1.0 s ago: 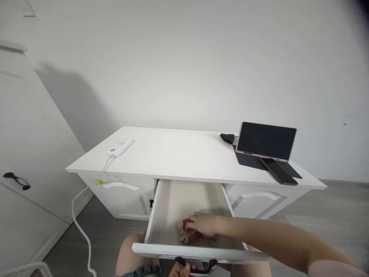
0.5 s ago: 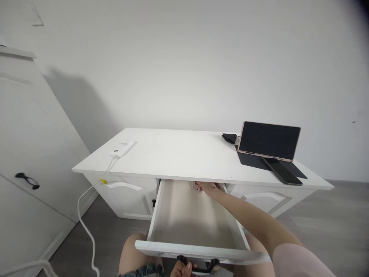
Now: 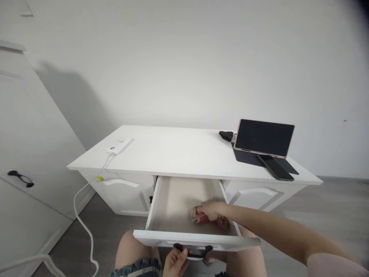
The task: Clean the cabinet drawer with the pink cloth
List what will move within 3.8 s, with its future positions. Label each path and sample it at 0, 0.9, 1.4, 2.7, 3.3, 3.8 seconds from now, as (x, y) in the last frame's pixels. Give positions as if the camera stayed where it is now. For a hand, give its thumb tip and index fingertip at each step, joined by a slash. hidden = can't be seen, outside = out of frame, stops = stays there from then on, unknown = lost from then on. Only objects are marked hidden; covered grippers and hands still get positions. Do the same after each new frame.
pink cloth: (208, 218) (220, 205) (167, 199) (214, 197) (224, 196) (211, 222)
white drawer with black handle: (193, 218) (191, 197) (192, 196) (190, 192) (190, 192) (191, 185)
left hand: (185, 248)/(180, 261) (185, 208)/(183, 211) (175, 213)/(179, 210) (190, 203)/(187, 203) (190, 203)/(188, 203) (190, 190)/(187, 193)
right hand: (209, 221)/(202, 218) (225, 213)/(216, 208) (170, 208)/(162, 200) (212, 203)/(205, 199) (227, 201)/(217, 197) (215, 226)/(211, 217)

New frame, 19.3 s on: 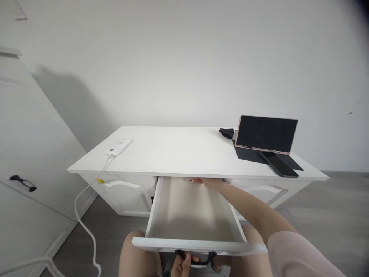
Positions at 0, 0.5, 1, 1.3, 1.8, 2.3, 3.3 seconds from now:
pink cloth: hidden (206, 230) (215, 211) (221, 197) (161, 201) (221, 205) (170, 199)
white drawer with black handle: hidden hidden (191, 212) (190, 201) (191, 198) stops

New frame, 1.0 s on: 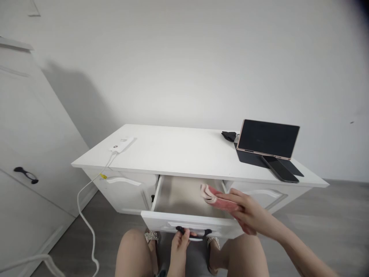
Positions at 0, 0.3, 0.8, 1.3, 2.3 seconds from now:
pink cloth: (215, 211) (222, 198) (162, 199) (222, 206) (172, 198)
white drawer with black handle: (192, 211) (191, 200) (193, 198) stops
left hand: (188, 229)/(191, 232) (187, 213)/(189, 214) unknown

